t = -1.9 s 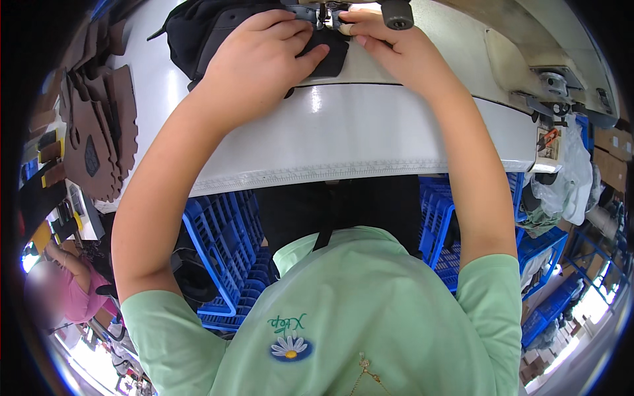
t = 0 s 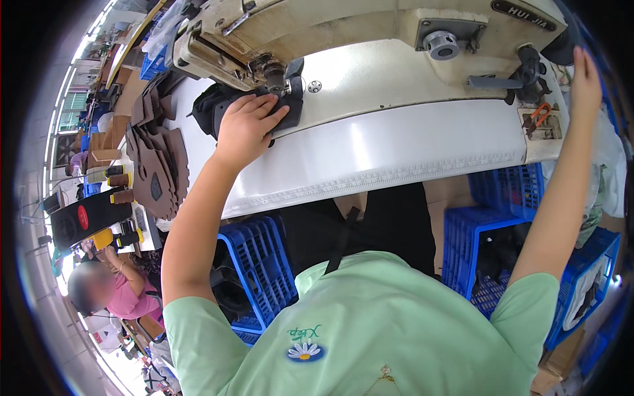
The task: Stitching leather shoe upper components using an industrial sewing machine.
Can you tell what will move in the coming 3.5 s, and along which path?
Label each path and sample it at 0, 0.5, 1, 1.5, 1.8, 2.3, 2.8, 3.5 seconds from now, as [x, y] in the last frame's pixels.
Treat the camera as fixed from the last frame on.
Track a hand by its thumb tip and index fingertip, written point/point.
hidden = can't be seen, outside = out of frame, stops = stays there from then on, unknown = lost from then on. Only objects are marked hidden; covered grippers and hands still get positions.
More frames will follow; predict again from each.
black leather shoe upper: [241, 107] [242, 107] [243, 105] [244, 105] [244, 108] [245, 113] stops
left hand: [263, 130]/[286, 108] [264, 130]/[286, 106] [265, 132]/[286, 108] [267, 129]/[288, 105] [273, 127]/[289, 104] [275, 133]/[290, 111] [287, 133]/[293, 112] [277, 137]/[292, 116]

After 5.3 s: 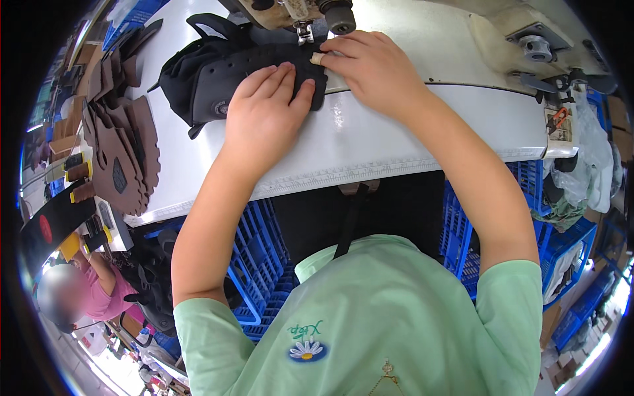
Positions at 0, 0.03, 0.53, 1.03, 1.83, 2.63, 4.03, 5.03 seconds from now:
black leather shoe upper: [238, 77] [238, 78] [241, 83] [243, 75] [244, 70] [246, 69] [250, 60] [249, 61]
left hand: [288, 103]/[310, 78] [288, 104]/[310, 80] [303, 103]/[311, 85] [304, 95]/[313, 75] [287, 96]/[313, 72] [302, 93]/[314, 71] unknown
right hand: [341, 67]/[320, 56] [341, 68]/[320, 58] [340, 72]/[321, 61] [327, 60]/[324, 51] [321, 48]/[334, 32] [321, 45]/[334, 32] [327, 39]/[337, 27] [325, 45]/[339, 36]

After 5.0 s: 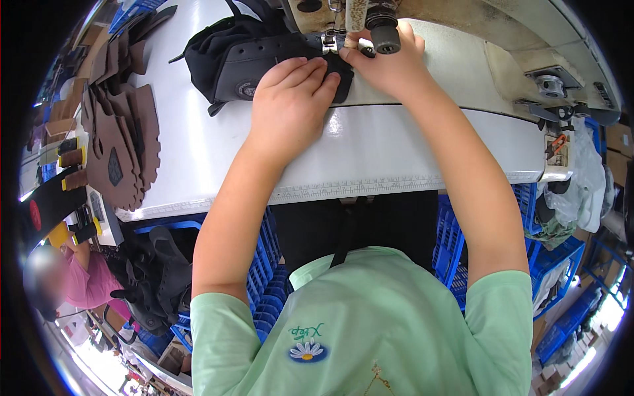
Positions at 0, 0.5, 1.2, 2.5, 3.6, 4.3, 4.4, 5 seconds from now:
black leather shoe upper: [266, 61] [265, 61] [266, 61] [266, 54] [262, 52] [261, 48] [260, 46] [261, 40]
left hand: [320, 94]/[332, 76] [320, 95]/[331, 77] [317, 95]/[337, 76] [321, 93]/[331, 73] [314, 94]/[332, 72] [313, 91]/[327, 71] [310, 91]/[329, 71] [304, 88]/[327, 66]
right hand: [344, 54]/[357, 46] [342, 50]/[358, 37] [342, 47]/[356, 38] [352, 47]/[360, 37] [374, 60]/[351, 58] [381, 52]/[353, 50] [378, 53]/[351, 50] [380, 58]/[350, 53]

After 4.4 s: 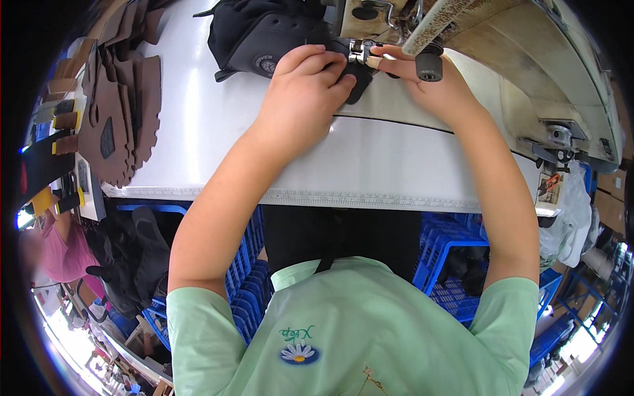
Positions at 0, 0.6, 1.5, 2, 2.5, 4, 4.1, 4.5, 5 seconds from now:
black leather shoe upper: [284, 38] [287, 32] [289, 33] [292, 26] [297, 31] [308, 30] [308, 30] [309, 29] [313, 27]
left hand: [327, 95]/[350, 78] [321, 90]/[348, 72] [354, 88]/[358, 76] [346, 80]/[354, 69] [336, 85]/[353, 68] [332, 80]/[353, 67] [331, 81]/[354, 69] [330, 82]/[354, 70] [333, 73]/[353, 64]
right hand: [400, 68]/[374, 61] [401, 75]/[373, 63] [401, 75]/[371, 64] [401, 79]/[375, 61] [402, 72]/[374, 62] [404, 82]/[380, 66] stops

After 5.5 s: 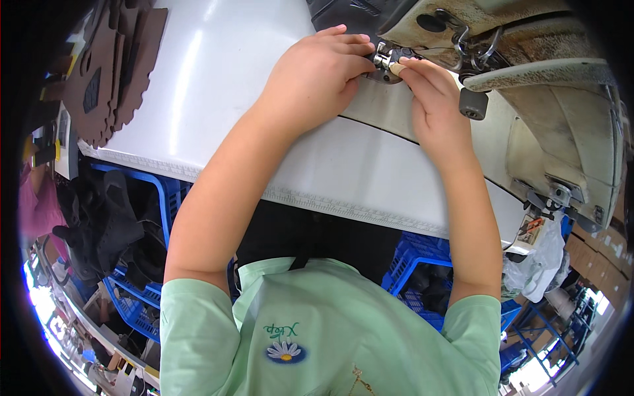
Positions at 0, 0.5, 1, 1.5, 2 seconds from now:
black leather shoe upper: [342, 12] [340, 6] outside outside outside
right hand: [422, 95]/[402, 73] [411, 91]/[398, 71] [412, 95]/[397, 71] [409, 95]/[397, 70] [427, 145]/[416, 122]

